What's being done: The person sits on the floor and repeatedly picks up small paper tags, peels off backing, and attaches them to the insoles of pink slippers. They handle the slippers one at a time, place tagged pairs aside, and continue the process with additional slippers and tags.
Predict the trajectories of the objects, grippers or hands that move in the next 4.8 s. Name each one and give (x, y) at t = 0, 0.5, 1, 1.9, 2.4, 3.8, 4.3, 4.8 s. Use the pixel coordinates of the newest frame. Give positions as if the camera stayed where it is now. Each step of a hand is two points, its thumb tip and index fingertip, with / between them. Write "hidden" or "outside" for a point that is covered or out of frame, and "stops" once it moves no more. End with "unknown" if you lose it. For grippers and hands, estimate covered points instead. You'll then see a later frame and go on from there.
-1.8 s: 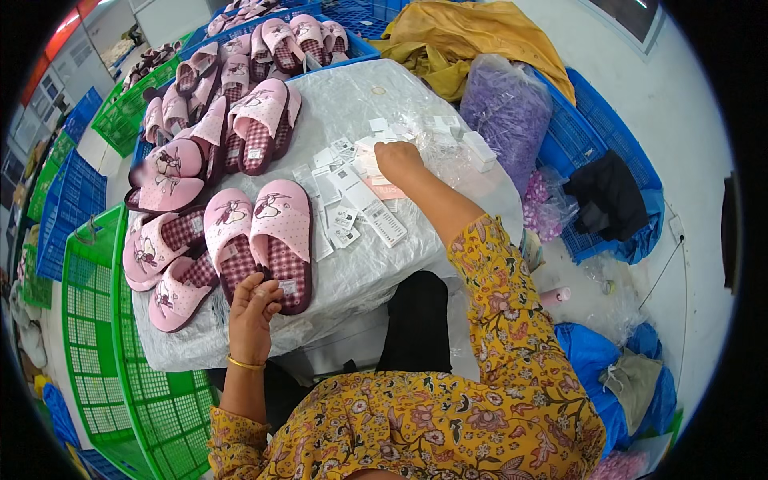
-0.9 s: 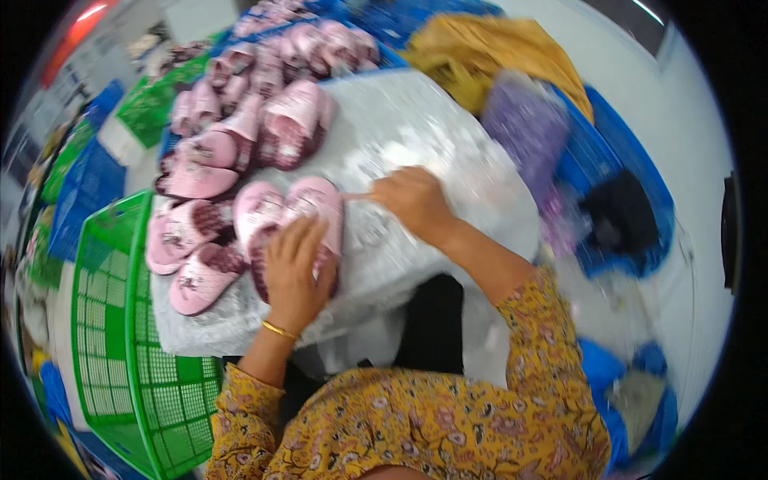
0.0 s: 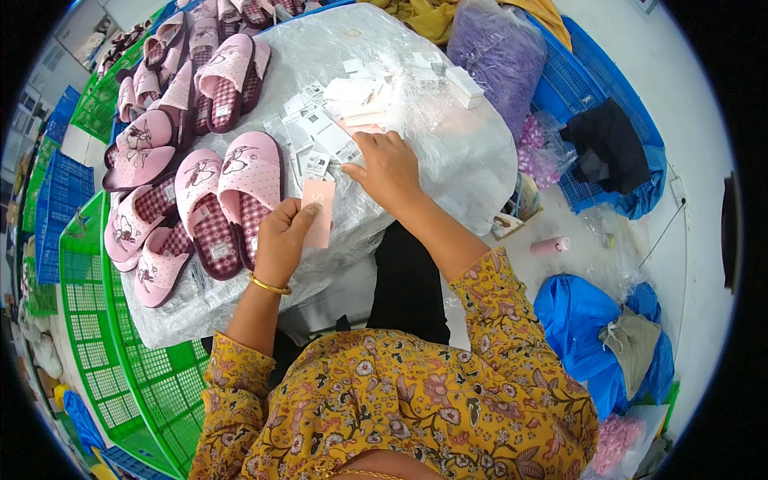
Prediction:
pink paper tag: (317, 214) (306, 215) (319, 246) (318, 230) (319, 223) (334, 219) (329, 219) (292, 232)
long white barcode label: (346, 154) (348, 152) (311, 203) (339, 224) (342, 225) (346, 252) (349, 260) (356, 239)
left hand: (312, 205)/(316, 218) (304, 212)/(299, 196) (316, 220)/(324, 223) (322, 246)/(321, 243) (332, 245)/(331, 242) (336, 253)/(334, 234) (336, 245)/(335, 240) (289, 227)/(282, 202)
right hand: (347, 169)/(358, 138) (348, 168)/(360, 131) (331, 224)/(342, 184) (343, 248)/(338, 214) (345, 246)/(346, 218) (348, 246)/(348, 228) (346, 237)/(347, 230) (359, 212)/(357, 206)

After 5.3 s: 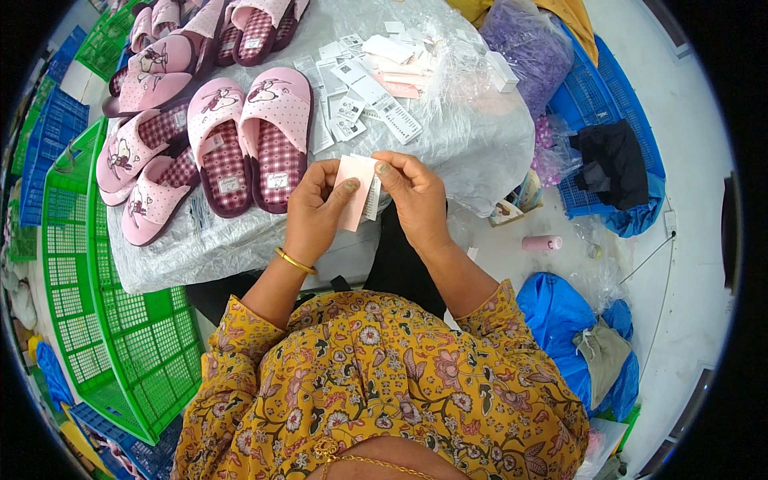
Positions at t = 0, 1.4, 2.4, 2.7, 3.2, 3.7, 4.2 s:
pink paper tag: (354, 192) (420, 108) (431, 146) (400, 176) (386, 183) stops
long white barcode label: (373, 194) hidden (413, 153) hidden hidden hidden hidden
thin tag string: hidden hidden (435, 196) (417, 235) (400, 234) (399, 237) (403, 244)
left hand: (354, 181)/(348, 167) (405, 74)/(409, 79) (419, 120)/(414, 122) (387, 159)/(385, 157) (377, 175)/(371, 169) stops
right hand: (379, 167)/(374, 159) (421, 145)/(421, 145) (446, 186)/(443, 175) (412, 178)/(422, 150) (394, 184)/(404, 162) stops

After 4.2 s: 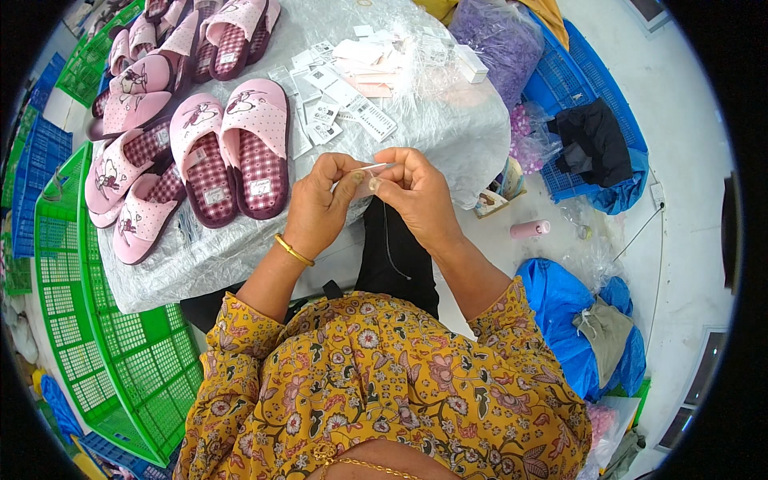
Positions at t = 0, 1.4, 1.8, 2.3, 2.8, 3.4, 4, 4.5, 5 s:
pink paper tag: (365, 181) (355, 207) (360, 234) (368, 226) (368, 229) (358, 236) (348, 243) hidden hidden
long white barcode label: hidden (351, 215) (352, 217) (357, 215) (355, 218) (341, 227) stops
thin tag string: (386, 238) (370, 221) (363, 204) (366, 202) (351, 184) (328, 201) (329, 210) stops
small white paper tag: hidden (299, 133) (300, 129) (300, 124) (330, 186) (308, 213) (316, 195) (320, 196) (328, 206)
left hand: (359, 176)/(351, 170) (345, 189)/(341, 190) (315, 159)/(305, 138) (304, 151)/(298, 148) (314, 209)/(317, 201) (307, 200)/(305, 198) (311, 205)/(309, 203) (316, 208)/(310, 204) (320, 215)/(317, 209)
right hand: (373, 183)/(378, 161) (366, 213)/(371, 190) (364, 194)/(363, 185) (367, 193)/(366, 186) (352, 175)/(349, 173) (327, 197)/(330, 188) (327, 204)/(328, 181) (330, 206)/(327, 187) (331, 207)/(329, 198)

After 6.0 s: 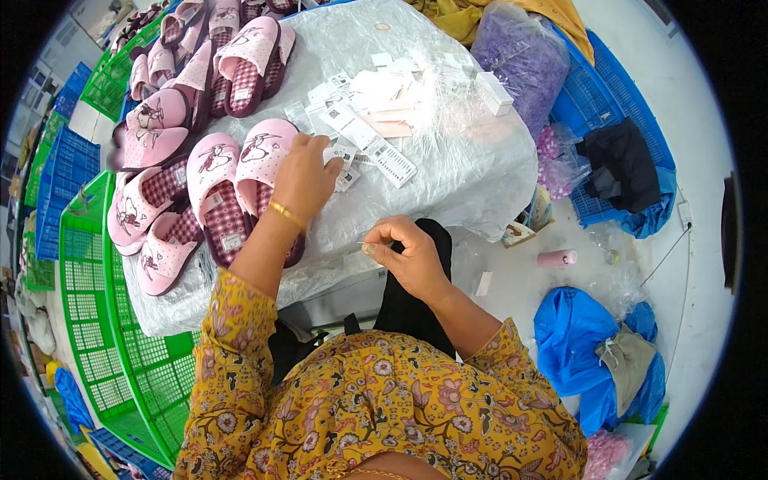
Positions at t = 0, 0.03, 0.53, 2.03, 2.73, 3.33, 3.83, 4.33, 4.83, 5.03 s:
pink slipper with plaid insole: (217, 196) (217, 196) (217, 196) (217, 196) (214, 186) (281, 215) (286, 220) stops
pink slipper with plaid insole: (264, 174) (264, 174) (264, 174) (264, 174) (267, 197) (315, 171) (315, 165) stops
long white barcode label: (368, 268) (368, 268) (375, 261) (346, 275) (304, 293) (321, 284) (347, 267) (349, 266) (348, 265) (338, 269)
thin tag string: (365, 248) (364, 248) (373, 246) (345, 251) (325, 277) (325, 242) (326, 210) (323, 201) (319, 192) (318, 189)
small white QR code tag: (341, 154) (341, 154) (339, 160) (343, 239) hidden hidden hidden hidden hidden hidden
left hand: (337, 161)/(325, 151) (336, 160)/(323, 150) (329, 162)/(318, 164) (333, 238)/(334, 239) (248, 212)/(259, 200) (284, 188)/(287, 176) (300, 190)/(301, 184) (301, 193)/(308, 186) (305, 186)/(308, 182) (295, 178)/(297, 171)
right hand: (368, 246)/(372, 240) (368, 248)/(372, 241) (374, 246)/(377, 239) (344, 248)/(347, 234) (327, 275)/(327, 268) (321, 230)/(321, 222) (327, 205)/(330, 184) (329, 208)/(329, 188) (322, 202)/(330, 189) (322, 193)/(328, 183)

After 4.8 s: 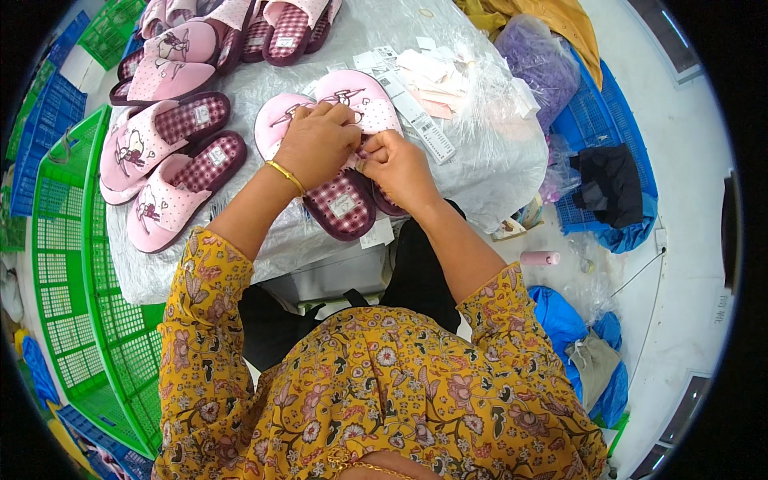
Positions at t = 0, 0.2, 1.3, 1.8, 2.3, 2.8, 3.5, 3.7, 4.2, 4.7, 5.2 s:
pink slipper with plaid insole: (320, 182) (321, 179) (319, 177) (320, 177) (321, 170) (319, 165) (305, 148) stops
pink paper tag: hidden hidden (379, 240) (381, 236) (377, 233) (391, 222) (392, 183) (385, 187) (386, 192) (361, 195) (354, 196)
long white barcode label: (377, 234) (367, 236) hidden hidden hidden hidden (377, 198) (378, 203) (378, 203) (389, 198) (382, 201)
thin tag string: (362, 155) (361, 151) hidden hidden (348, 166) (347, 161) (345, 154) (340, 149) (343, 157) (369, 156) (370, 159)
left hand: (345, 147)/(348, 143) (340, 136)/(344, 130) (320, 160)/(327, 145) (322, 153)/(334, 145) (311, 140)/(314, 136) (310, 143)/(307, 138) (316, 143)/(315, 137) (304, 144)/(304, 141) (304, 140)/(310, 140) (354, 161)/(357, 155) (360, 166)/(360, 161)
right hand: (360, 166)/(369, 154) (363, 156)/(369, 148) (345, 166)/(351, 150) (350, 158)/(357, 144) (372, 191)/(378, 177) (368, 227)/(388, 216) (379, 170)/(390, 151) (378, 174)/(384, 150) (380, 166)/(379, 160) (374, 163)/(384, 157) (374, 166)/(385, 158)

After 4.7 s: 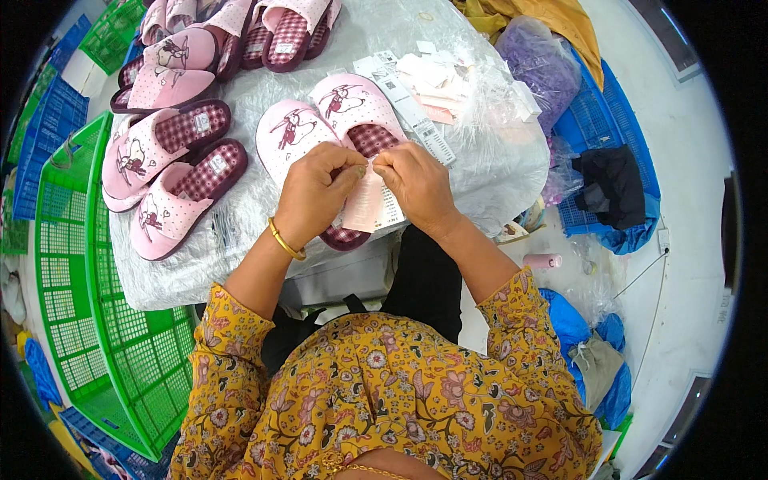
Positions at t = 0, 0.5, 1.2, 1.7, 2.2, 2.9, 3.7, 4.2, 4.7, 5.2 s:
pink slipper with plaid insole: (305, 156) (305, 156) (305, 156) (305, 156) (310, 169) outside outside outside outside hidden
pink slipper with plaid insole: (364, 130) (364, 130) (364, 130) (364, 130) (365, 125) outside outside outside outside hidden
pink paper tag: (362, 202) (355, 203) (350, 207) (351, 209) (347, 206) outside outside outside outside hidden
long white barcode label: (390, 204) (384, 207) (382, 211) (385, 211) (382, 216) outside outside outside outside hidden
left hand: (354, 168)/(358, 163) (361, 174)/(361, 169) (357, 178)/(357, 172) (354, 177)/(353, 169) (269, 183)/(265, 185) (286, 190)/(280, 186) (287, 195)/(282, 188) (290, 192)/(284, 182) (191, 179)/(179, 138) (174, 155)/(168, 146)
right hand: (374, 171)/(385, 164) (375, 173)/(386, 165) (374, 177)/(378, 168) (373, 179)/(379, 170) (336, 156)/(337, 120) outside (255, 42)/(269, 9) (171, 67)/(167, 55) (233, 74)/(233, 65) (409, 104)/(408, 94)

